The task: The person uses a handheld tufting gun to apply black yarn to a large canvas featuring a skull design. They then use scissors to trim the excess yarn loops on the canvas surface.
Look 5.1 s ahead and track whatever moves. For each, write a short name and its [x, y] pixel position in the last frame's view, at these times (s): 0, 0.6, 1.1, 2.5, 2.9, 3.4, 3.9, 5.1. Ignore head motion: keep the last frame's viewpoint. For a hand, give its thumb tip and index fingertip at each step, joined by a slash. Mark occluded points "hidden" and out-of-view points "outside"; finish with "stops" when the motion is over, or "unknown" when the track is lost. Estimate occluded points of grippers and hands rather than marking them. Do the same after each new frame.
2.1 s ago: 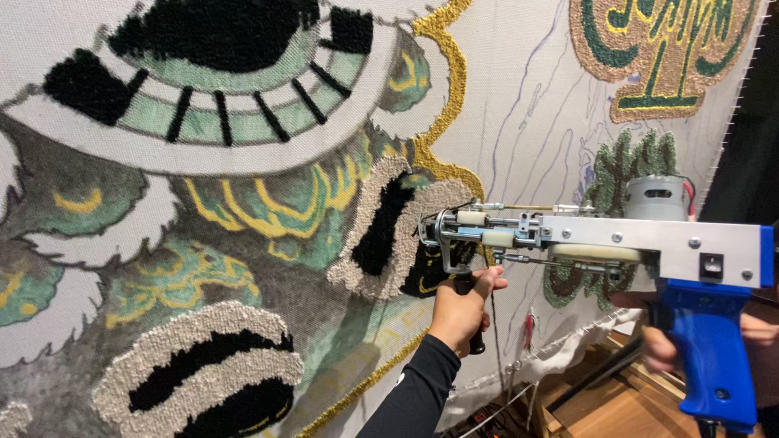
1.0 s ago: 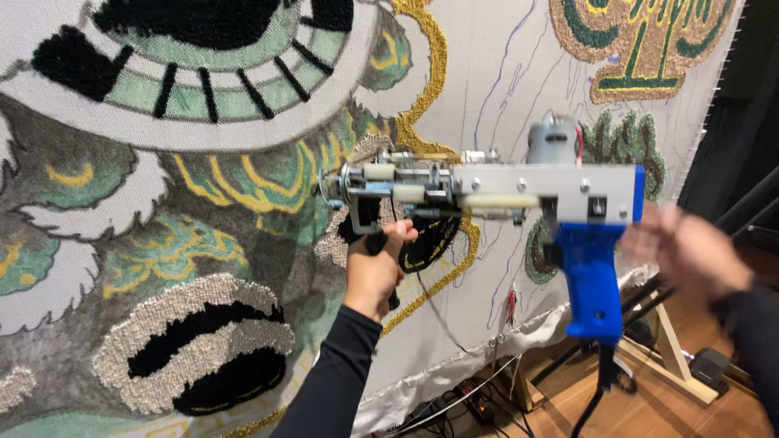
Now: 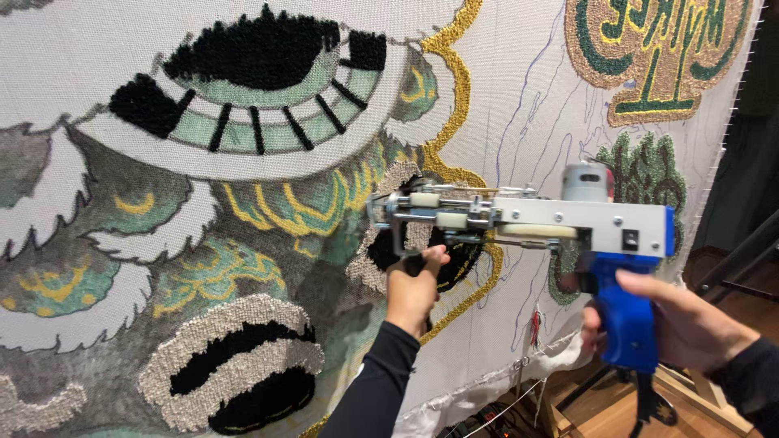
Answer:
blue and silver tufting gun: [570, 219] [610, 226] [588, 221] [525, 215] [525, 212] [522, 209] [528, 209] [621, 224]
left hand: [437, 251]/[443, 251] [481, 241]/[472, 238] [472, 238]/[466, 238] [411, 228]/[394, 238] [414, 227]/[396, 238] [420, 221]/[407, 237] [433, 219]/[424, 236] [476, 234]/[481, 241]
right hand: [631, 262]/[573, 278] [632, 270]/[602, 295] [607, 264]/[581, 288] [519, 252]/[506, 279] [518, 250]/[506, 278] [517, 252]/[512, 274] [527, 257]/[521, 271] [647, 278]/[611, 285]

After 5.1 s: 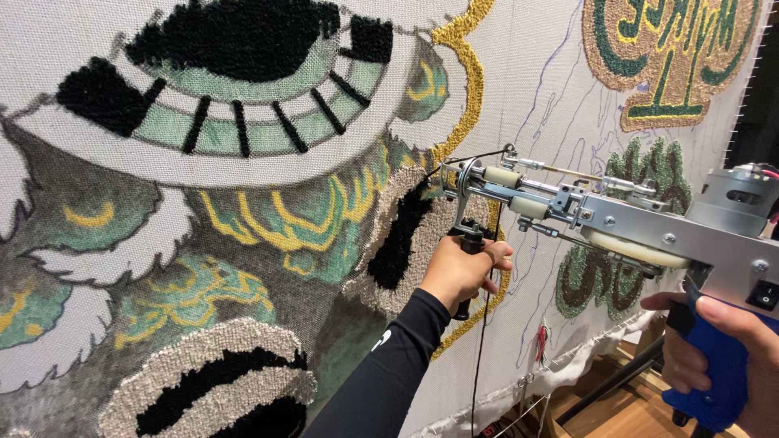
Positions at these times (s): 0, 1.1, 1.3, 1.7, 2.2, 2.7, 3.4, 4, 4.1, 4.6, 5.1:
blue and silver tufting gun: [676, 240] [654, 217] [634, 218] [616, 211] [589, 210] [575, 209] [555, 209] [550, 213] [550, 214] [624, 211] [699, 258]
left hand: [503, 247]/[507, 255] [494, 256]/[499, 267] [483, 254]/[485, 265] [477, 253]/[475, 261] [469, 239]/[442, 245] [456, 233]/[442, 245] [458, 222]/[448, 236] [455, 218]/[452, 225] [453, 220]/[453, 226] [474, 234]/[492, 224] [527, 266]/[529, 276]
right hand: [703, 302]/[653, 306] [681, 274]/[637, 295] [656, 274]/[617, 292] [640, 268]/[605, 284] [604, 266]/[583, 286] [583, 259]/[569, 284] [566, 262]/[577, 280] [559, 268]/[582, 284] [558, 270]/[581, 284] [645, 271]/[616, 269] [731, 326]/[664, 313]

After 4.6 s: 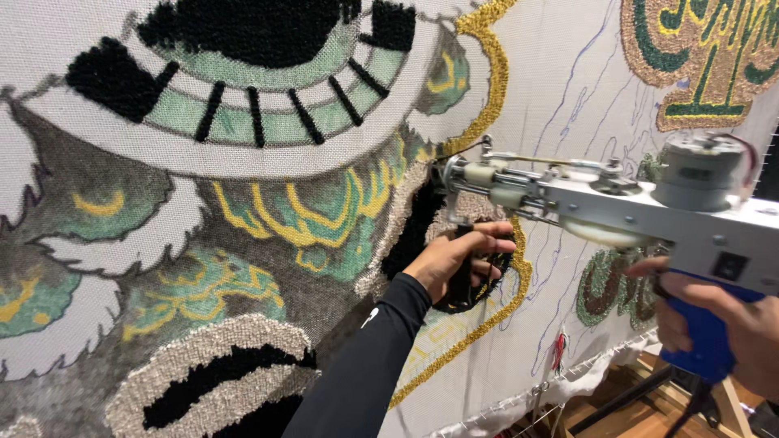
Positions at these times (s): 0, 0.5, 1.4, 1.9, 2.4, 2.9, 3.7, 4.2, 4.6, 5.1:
blue and silver tufting gun: [651, 217] [733, 269] [697, 314] [710, 317] [720, 314] [740, 325] [763, 287] [712, 242] [693, 243] [694, 245]
left hand: [490, 238]/[509, 227] [546, 272]/[548, 283] [556, 301]/[521, 305] [563, 318]/[563, 323] [561, 327]/[560, 332] [588, 325]/[572, 321] [554, 289]/[554, 295] [525, 255]/[521, 263] [516, 250]/[514, 259] [516, 249]/[513, 263]
right hand: [672, 281]/[640, 277] [767, 343]/[691, 326] [723, 366]/[676, 363] [744, 368]/[690, 362] [757, 371]/[705, 362] [768, 387]/[714, 380] outside [750, 313]/[700, 327] [730, 311]/[680, 323] [725, 311]/[676, 327]

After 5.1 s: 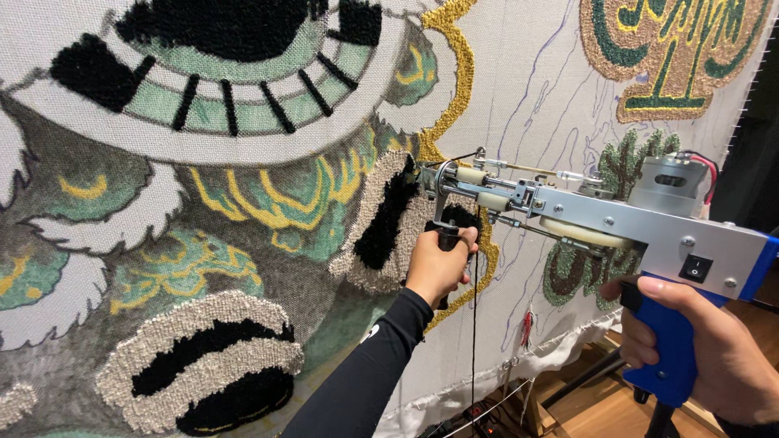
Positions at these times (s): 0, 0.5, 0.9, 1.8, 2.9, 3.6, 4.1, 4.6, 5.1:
blue and silver tufting gun: [624, 225] [616, 218] [570, 206] [544, 201] [552, 198] [654, 215] [674, 218] [632, 212] [622, 210]
left hand: [474, 230]/[473, 242] [470, 226]/[468, 237] [454, 218]/[451, 230] [439, 213]/[435, 229] [441, 207]/[440, 219] [491, 227]/[499, 236] [500, 226]/[501, 237] [482, 233]/[490, 236] [478, 230]/[479, 238]
right hand: [647, 283]/[610, 298] [637, 275]/[602, 289] [585, 261]/[568, 273] [552, 254]/[549, 272] [559, 249]/[550, 265] [675, 273]/[629, 275] [695, 279]/[641, 275] [657, 265]/[613, 274] [640, 265]/[601, 274]

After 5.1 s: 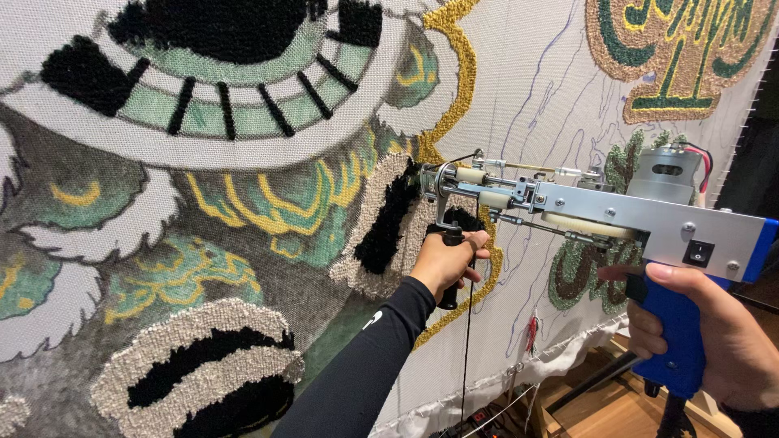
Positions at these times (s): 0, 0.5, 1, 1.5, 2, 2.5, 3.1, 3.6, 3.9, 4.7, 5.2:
blue and silver tufting gun: [629, 214] [571, 199] [567, 198] [566, 195] [573, 195] [609, 199] [651, 215] [664, 228] [659, 224] [633, 221] [580, 205]
left hand: [482, 235]/[482, 243] [461, 218]/[460, 222] [450, 215]/[407, 217] [450, 212]/[425, 218] [457, 214]/[455, 219] [479, 220]/[478, 216] [493, 240]/[487, 246] [490, 246]/[487, 251] [497, 248]/[493, 250] [500, 249]/[492, 244] [473, 227]/[472, 224]
right hand: [649, 270]/[609, 279] [587, 253]/[567, 261] [578, 248]/[569, 274] [577, 246]/[565, 270] [584, 248]/[572, 273] [631, 259]/[593, 269] [676, 276]/[627, 280] [686, 286]/[628, 287] [684, 284]/[630, 287] [655, 279]/[610, 287] [600, 260]/[578, 266]

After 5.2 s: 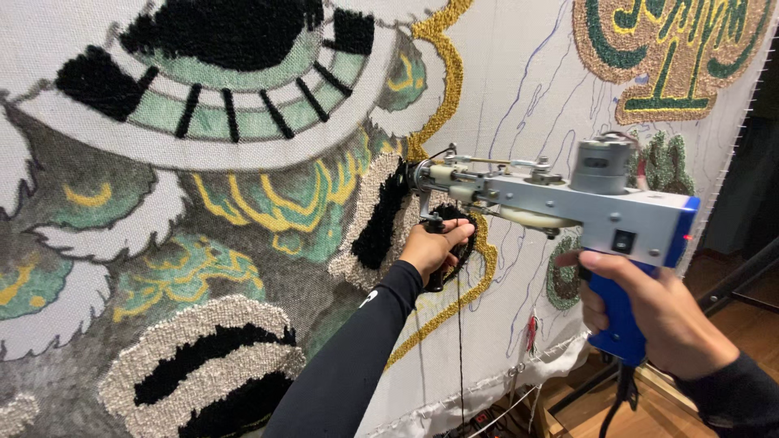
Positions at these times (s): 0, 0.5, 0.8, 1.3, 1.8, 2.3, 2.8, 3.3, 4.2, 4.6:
blue and silver tufting gun: [570, 206] [548, 197] [552, 198] [556, 199] [627, 210] [644, 216] [619, 216] [572, 209] [557, 202] [557, 199]
left hand: [468, 229]/[467, 226] [455, 219]/[451, 229] [455, 222]/[452, 222] [460, 221]/[452, 217] [484, 229]/[488, 234] [502, 238]/[496, 241] [493, 241]/[484, 238] [472, 225]/[470, 222] [465, 218]/[459, 215] [462, 215]/[456, 211]
right hand: [589, 258]/[569, 264] [568, 248]/[563, 267] [566, 247]/[565, 266] [569, 248]/[563, 266] [648, 266]/[611, 272] [669, 274]/[624, 278] [642, 270]/[599, 278] [590, 263]/[568, 266] [570, 250]/[567, 269] [569, 246]/[561, 266]

